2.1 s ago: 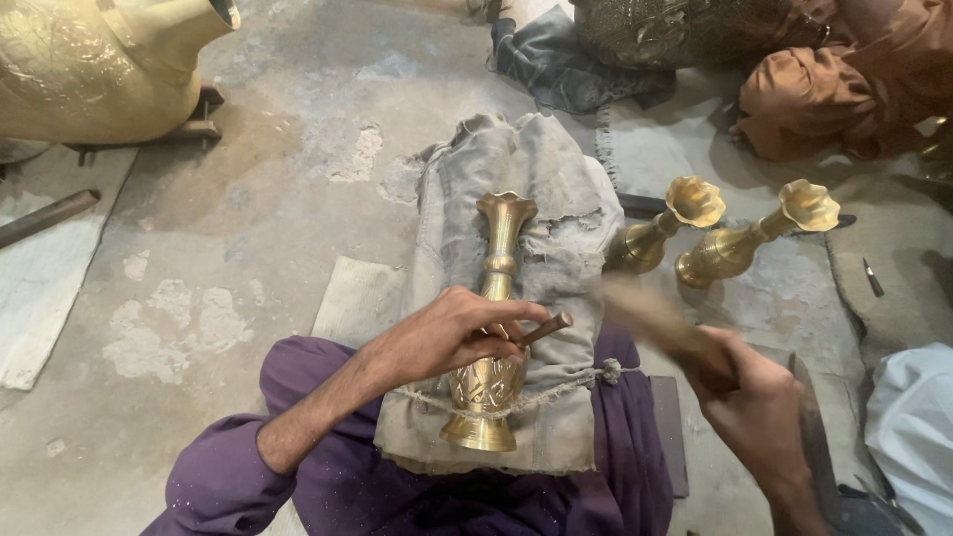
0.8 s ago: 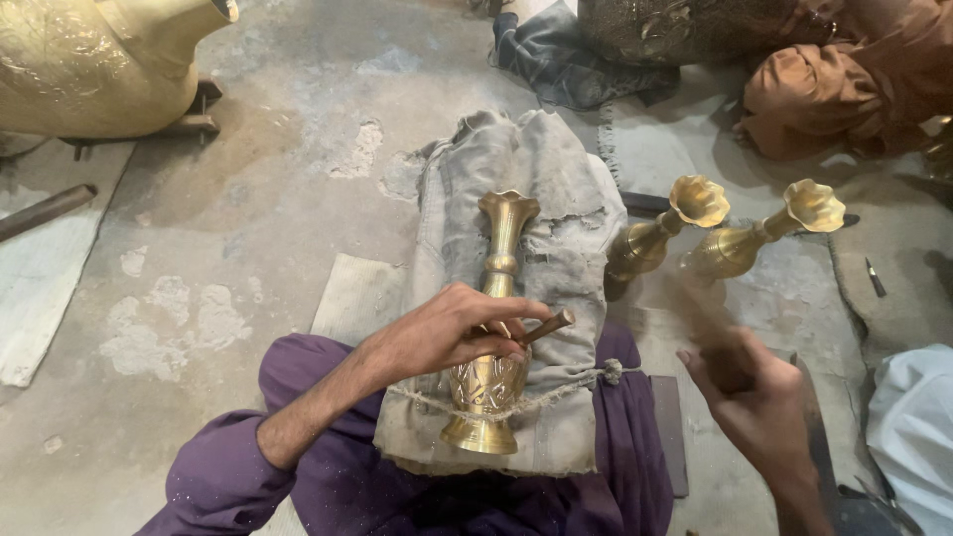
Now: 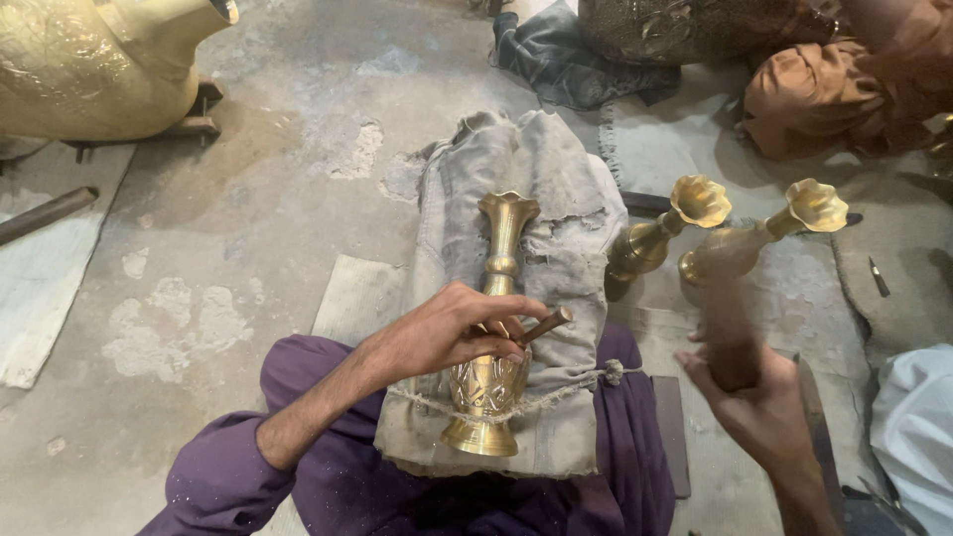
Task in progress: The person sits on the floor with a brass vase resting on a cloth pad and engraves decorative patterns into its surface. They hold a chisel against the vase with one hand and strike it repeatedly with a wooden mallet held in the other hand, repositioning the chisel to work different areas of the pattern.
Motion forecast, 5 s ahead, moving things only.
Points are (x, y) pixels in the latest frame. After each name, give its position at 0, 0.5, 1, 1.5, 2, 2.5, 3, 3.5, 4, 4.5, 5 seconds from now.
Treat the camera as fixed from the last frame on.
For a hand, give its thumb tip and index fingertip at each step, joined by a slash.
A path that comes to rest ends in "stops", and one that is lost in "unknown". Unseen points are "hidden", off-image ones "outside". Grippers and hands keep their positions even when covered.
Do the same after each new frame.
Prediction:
metal chisel: (542, 328) (541, 326) (539, 325) (540, 322) (518, 309) (375, 388) (370, 372) (394, 351) (431, 321) (504, 297) (514, 306)
wooden stick mallet: (731, 320) (746, 303) (730, 320) (688, 320) (667, 329) (674, 383) (646, 376) (630, 397) (629, 395) (666, 341) (632, 344)
left hand: (517, 354)/(549, 312) (519, 353)/(552, 311) (518, 352)/(552, 306) (518, 352)/(551, 306) (502, 333)/(531, 304) (399, 399)/(373, 374) (381, 374)/(339, 333) (403, 353)/(414, 326) (427, 326)/(441, 310) (508, 333)/(517, 271) (510, 343)/(519, 278)
right hand: (681, 358)/(698, 342) (690, 360)/(708, 343) (696, 360)/(715, 344) (698, 361)/(717, 323) (692, 368)/(707, 338) (565, 403)/(586, 395) (559, 396)/(575, 390) (549, 410)/(564, 407) (547, 411)/(562, 406) (587, 384)/(598, 375) (614, 404)/(629, 373)

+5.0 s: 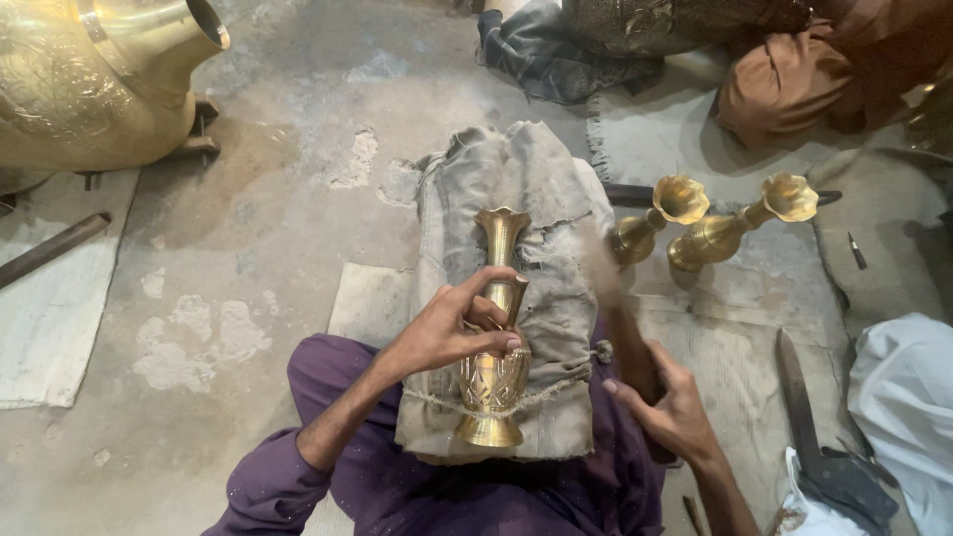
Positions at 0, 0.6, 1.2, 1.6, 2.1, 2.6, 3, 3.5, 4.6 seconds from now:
metal chisel: (514, 305) (525, 321) stops
wooden stick mallet: (625, 331) (602, 333) (605, 329) (663, 310) (661, 325) (666, 326) (667, 329) (634, 334) (638, 323)
left hand: (512, 340)/(517, 278) (513, 349)/(532, 303) (513, 350)/(540, 316) (513, 350)/(538, 310) stops
right hand: (611, 387)/(624, 357) (609, 385)/(625, 335) (640, 377)/(631, 317) (669, 368)/(675, 306) (677, 364)/(689, 305) (672, 363)/(681, 307) (679, 370)/(672, 311) (672, 368)/(671, 310) (680, 363)/(670, 303)

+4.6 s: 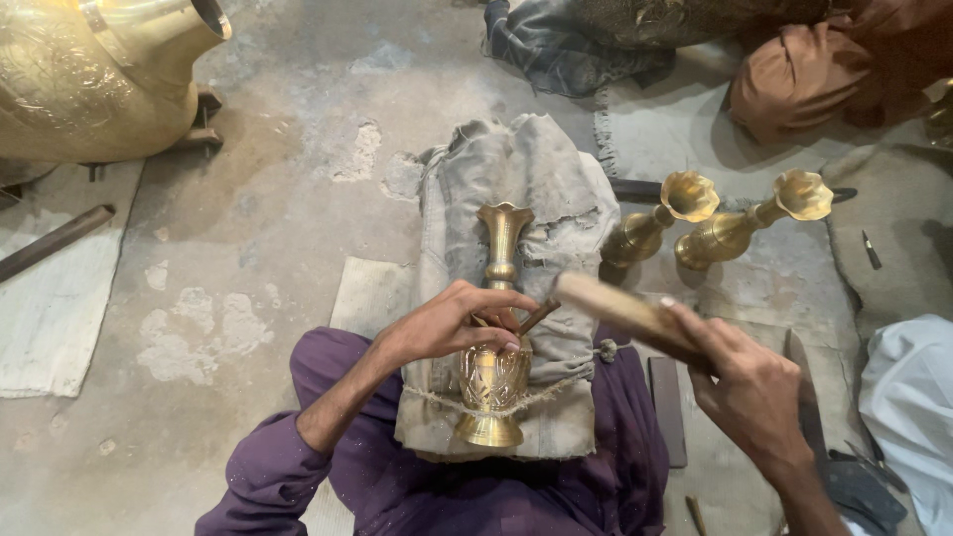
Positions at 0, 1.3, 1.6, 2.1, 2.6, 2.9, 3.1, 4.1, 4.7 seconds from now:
wooden stick mallet: (643, 322) (672, 305) (682, 298) (676, 297) (678, 312) (633, 319) (680, 294) (687, 289) (671, 296)

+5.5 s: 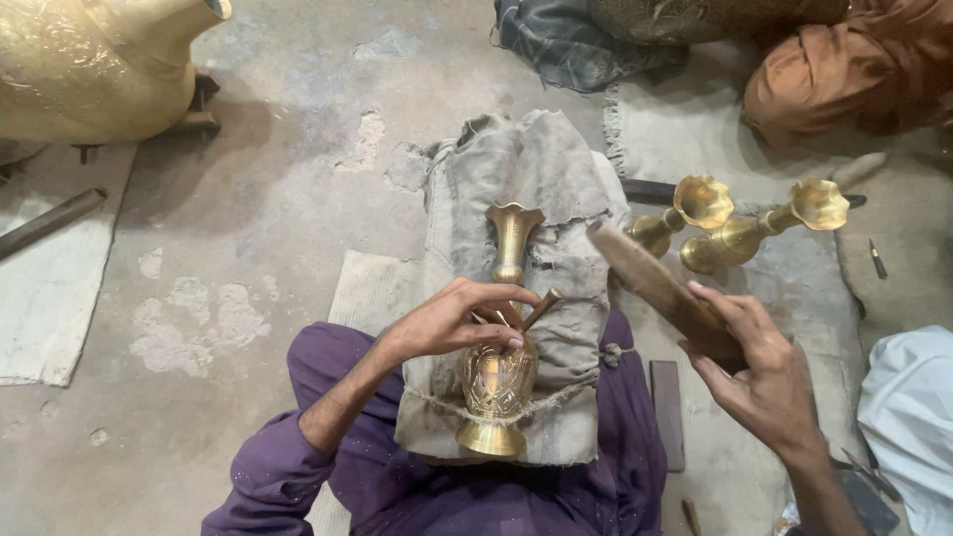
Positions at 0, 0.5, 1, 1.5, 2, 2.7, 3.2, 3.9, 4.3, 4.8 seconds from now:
metal chisel: (536, 313) (536, 311) (534, 311) (533, 308) (531, 306) (530, 298) (525, 292) (521, 285) (461, 239) (354, 305)
wooden stick mallet: (670, 298) (654, 314) (656, 308) (647, 314) (649, 311) (646, 294) (644, 263) (630, 279) (640, 265) (583, 363)
left hand: (519, 340)/(542, 301) (519, 343)/(538, 300) (517, 338)/(539, 297) (517, 336)/(538, 295) (515, 335)/(534, 293) (514, 331)/(530, 287) (515, 325)/(526, 282) (513, 317)/(523, 276) (468, 254)/(463, 222) (388, 297)/(361, 286)
right hand: (686, 349)/(698, 284) (690, 357)/(681, 287) (686, 358)/(676, 286) (683, 356)/(672, 284) (688, 354)/(674, 282) (686, 347)/(665, 266) (681, 337)/(655, 251) (674, 327)/(639, 244) (642, 335)/(647, 266) (586, 427)/(578, 378)

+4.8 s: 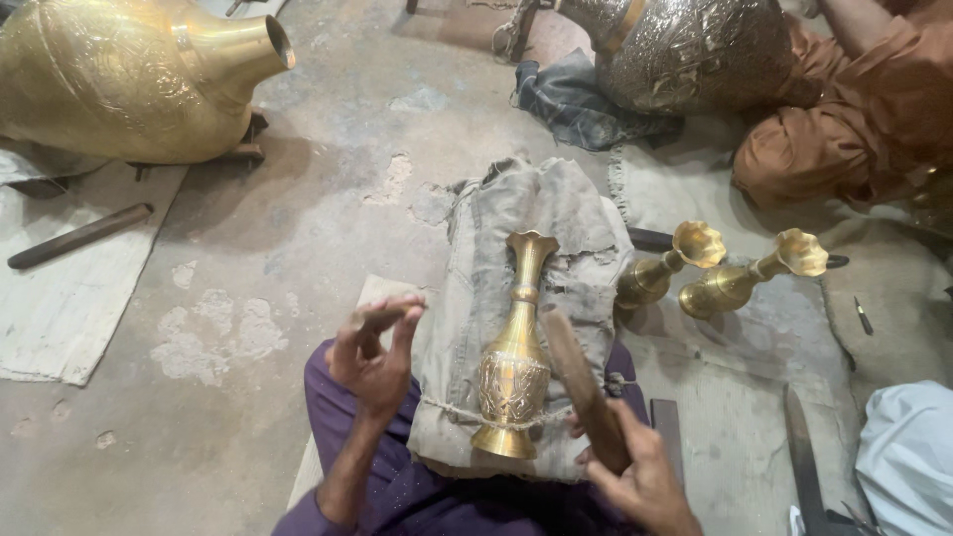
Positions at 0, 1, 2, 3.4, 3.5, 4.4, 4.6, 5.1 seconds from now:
metal chisel: (378, 317) (453, 343) (532, 316) (532, 308) stops
wooden stick mallet: (587, 395) (610, 403) (636, 297) (640, 300) (642, 281) (642, 288) stops
left hand: (410, 313)/(387, 300) (473, 366)/(457, 334) (530, 340)/(535, 303) stops
right hand: (588, 459)/(581, 409) (589, 467)/(589, 412) (653, 352)/(659, 292) (688, 342)/(656, 275) (685, 330)/(655, 259) (692, 331)/(650, 264) (693, 335)/(644, 268) (686, 327)/(644, 269)

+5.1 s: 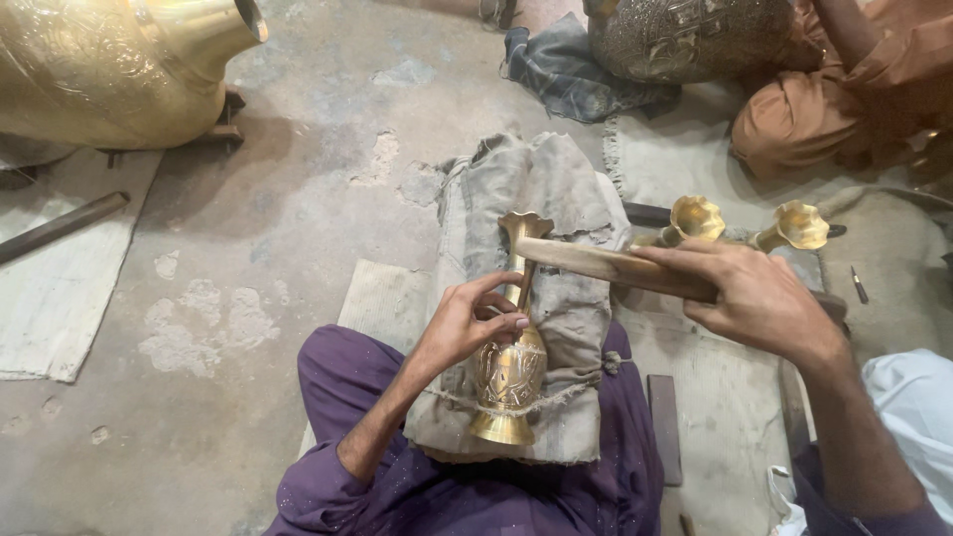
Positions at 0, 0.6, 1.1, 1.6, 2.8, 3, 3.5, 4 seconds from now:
wooden stick mallet: (634, 271) (633, 241) (623, 224) (627, 221) (631, 234) (626, 258) (638, 259) (651, 242)
right hand: (683, 305)/(640, 247) (674, 289)/(645, 220) (665, 292)/(630, 226) (669, 296)/(630, 236) (665, 287)/(639, 214) (672, 294)/(635, 229) (679, 302)/(650, 227) (694, 293)/(669, 219)

